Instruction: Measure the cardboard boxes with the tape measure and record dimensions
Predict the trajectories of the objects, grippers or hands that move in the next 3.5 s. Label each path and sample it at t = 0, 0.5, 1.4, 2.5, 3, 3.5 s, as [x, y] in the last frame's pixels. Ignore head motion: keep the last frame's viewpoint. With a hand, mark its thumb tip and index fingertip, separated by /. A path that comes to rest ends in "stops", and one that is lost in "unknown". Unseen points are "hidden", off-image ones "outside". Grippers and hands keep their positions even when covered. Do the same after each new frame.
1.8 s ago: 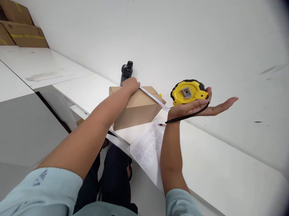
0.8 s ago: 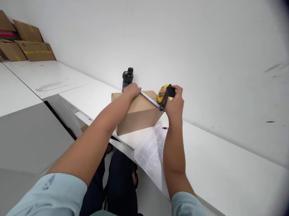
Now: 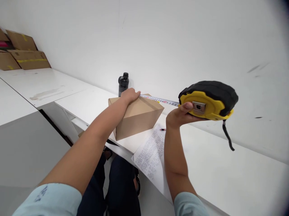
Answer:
yellow and black tape measure: [208, 101] [195, 105] hidden [171, 108] [168, 110] [206, 109]
left hand: [140, 92]/[135, 95] [144, 85]/[139, 93] [141, 93]/[138, 96] [147, 95]/[140, 97] [146, 90]/[140, 94] [144, 91]/[141, 95]
right hand: [192, 93]/[208, 87] [179, 104]/[186, 89] unknown

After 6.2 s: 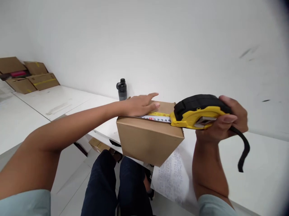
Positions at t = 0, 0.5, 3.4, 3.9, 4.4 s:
brown cardboard box with yellow tape: [150, 132] [147, 127] [152, 128] [150, 131] [150, 133]
yellow and black tape measure: [201, 113] [247, 114] hidden [203, 109] [190, 105]
left hand: [162, 101]/[158, 91] [156, 106]/[154, 99] [158, 105]/[157, 104] [172, 98]/[181, 81] [177, 121]/[182, 88]
right hand: [230, 118]/[225, 99] outside/[280, 104] unknown

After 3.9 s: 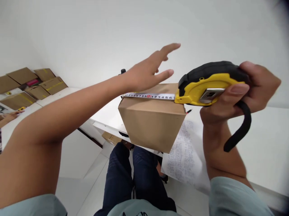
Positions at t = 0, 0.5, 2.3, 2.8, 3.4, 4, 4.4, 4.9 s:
brown cardboard box with yellow tape: [153, 117] [152, 119] [149, 102] [125, 106] [149, 99] stops
yellow and black tape measure: [210, 84] [195, 82] hidden hidden [218, 76] [186, 83] [187, 83] [190, 84]
left hand: [173, 78]/[183, 56] [179, 102]/[185, 64] [131, 106]/[130, 91] [96, 103]/[98, 103] [137, 130]/[136, 123] [135, 130]/[135, 124] unknown
right hand: [241, 89]/[242, 65] [200, 97]/[212, 70] unknown

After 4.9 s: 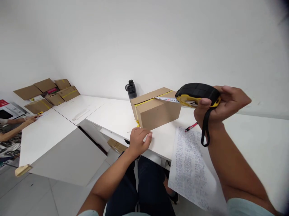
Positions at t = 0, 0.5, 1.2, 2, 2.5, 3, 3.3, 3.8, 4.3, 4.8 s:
brown cardboard box with yellow tape: [156, 109] [157, 108] [159, 108] [163, 109] [159, 109] [153, 106] [152, 105] [149, 107] [151, 105] [152, 104]
yellow and black tape measure: [197, 96] [195, 94] [211, 89] [244, 83] [274, 77] [189, 105] [170, 115] [173, 119] stops
red and black pen: [191, 127] [191, 127] [191, 127] [191, 127] [191, 127] [191, 127] [191, 127] [191, 127] [200, 124] [236, 139]
left hand: [147, 134]/[150, 134] [156, 97]/[156, 101] [158, 99]/[159, 95] [170, 106]/[163, 96] [165, 101]/[157, 97] [159, 97]/[150, 94] [158, 96]/[150, 94] [157, 96]/[149, 94] [157, 95]/[150, 92] [159, 94]/[150, 92]
right hand: [201, 102]/[220, 87] [197, 102]/[231, 84] [230, 93]/[267, 76] outside outside [192, 91]/[194, 95] [167, 104]/[170, 109] [176, 112]/[178, 110] [205, 122]/[202, 121] [214, 127]/[216, 137]

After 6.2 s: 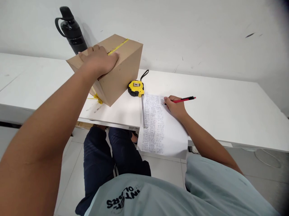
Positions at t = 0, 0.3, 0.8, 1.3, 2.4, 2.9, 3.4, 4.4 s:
brown cardboard box with yellow tape: [108, 68] [109, 69] [108, 69] [108, 69] [109, 70] [114, 74] [113, 73] [108, 77]
yellow and black tape measure: [136, 88] [136, 88] [136, 88] [136, 88] [136, 88] [136, 88] [136, 88] [137, 94]
red and black pen: [182, 100] [180, 100] [181, 99] [181, 98] [181, 98] [182, 102] [170, 99] [156, 85]
left hand: [118, 52]/[106, 49] [118, 52]/[105, 51] [117, 52]/[103, 50] [116, 51]/[103, 50] [116, 52]/[103, 51] [118, 59]/[107, 57] [121, 61]/[112, 52] [107, 66]/[104, 65]
right hand: [162, 98]/[170, 105] [162, 99]/[169, 106] [164, 96]/[168, 104] [165, 98]/[169, 104] [166, 99]/[170, 104] [167, 101]/[169, 107] [174, 96]/[176, 91] [129, 98]/[131, 90]

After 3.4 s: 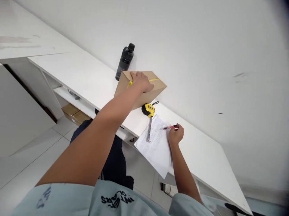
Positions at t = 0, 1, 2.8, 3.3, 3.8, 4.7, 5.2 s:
yellow and black tape measure: [148, 110] [149, 112] [169, 83] [172, 85] [175, 87] [173, 84] [201, 84]
red and black pen: [171, 127] [166, 112] stops
left hand: [153, 86]/[147, 77] [145, 83]/[141, 81] [155, 84]/[143, 85] [153, 84]/[145, 82] [151, 84]/[144, 81] [150, 85]/[144, 81] [139, 35]/[134, 53]
right hand: [173, 127]/[175, 124] [143, 111]/[145, 107] [170, 76]/[178, 80] unknown

